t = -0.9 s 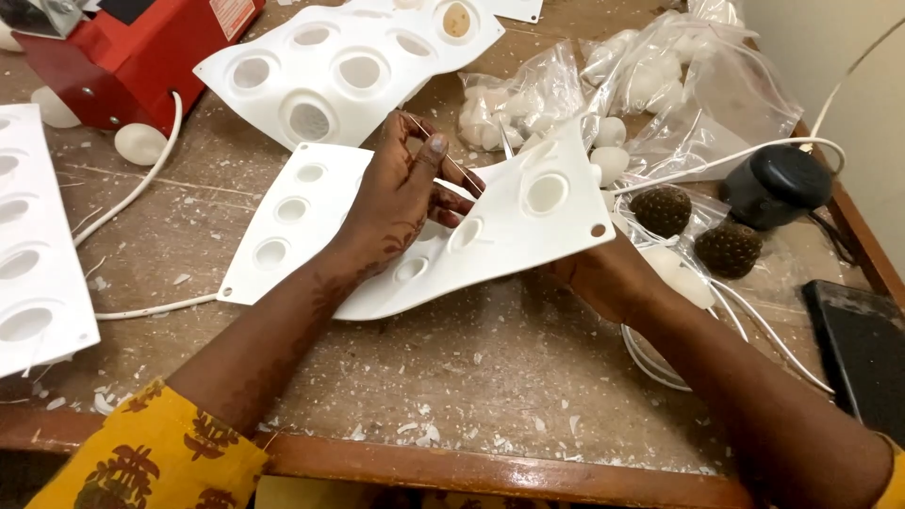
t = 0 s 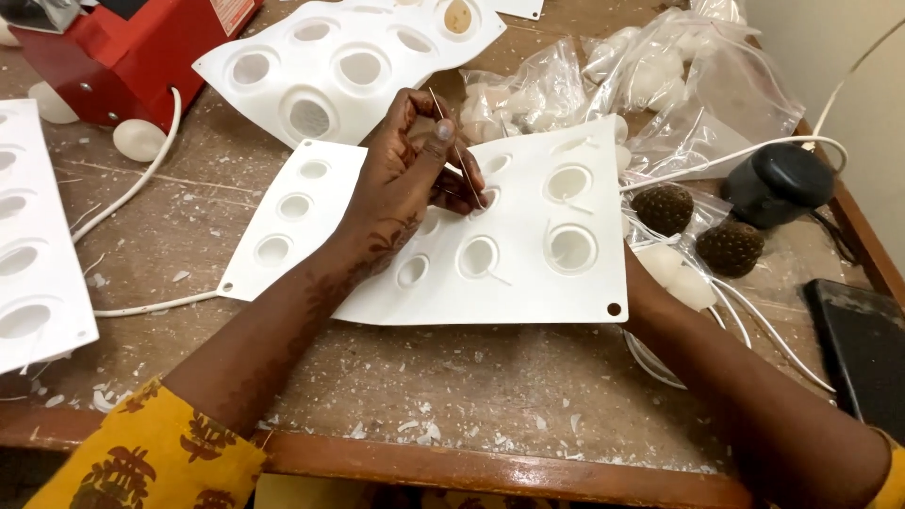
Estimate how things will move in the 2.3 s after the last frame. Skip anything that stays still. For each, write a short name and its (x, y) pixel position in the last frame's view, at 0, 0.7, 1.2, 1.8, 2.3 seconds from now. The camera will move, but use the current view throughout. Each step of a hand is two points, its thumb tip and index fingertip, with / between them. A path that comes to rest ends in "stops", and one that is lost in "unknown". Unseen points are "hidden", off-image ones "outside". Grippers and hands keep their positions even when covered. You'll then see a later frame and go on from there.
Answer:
thin needle with wick thread: (457, 150) (448, 143) (447, 150) (454, 163) (475, 179)
left hand: (448, 119)/(454, 122) (445, 116)/(447, 121) (442, 118)/(441, 117) (451, 136)/(459, 143) (462, 133)/(466, 135)
right hand: (544, 245)/(536, 218) (526, 243)/(520, 222) (527, 233)/(520, 218) (549, 201)/(537, 191) (628, 177)/(607, 167)

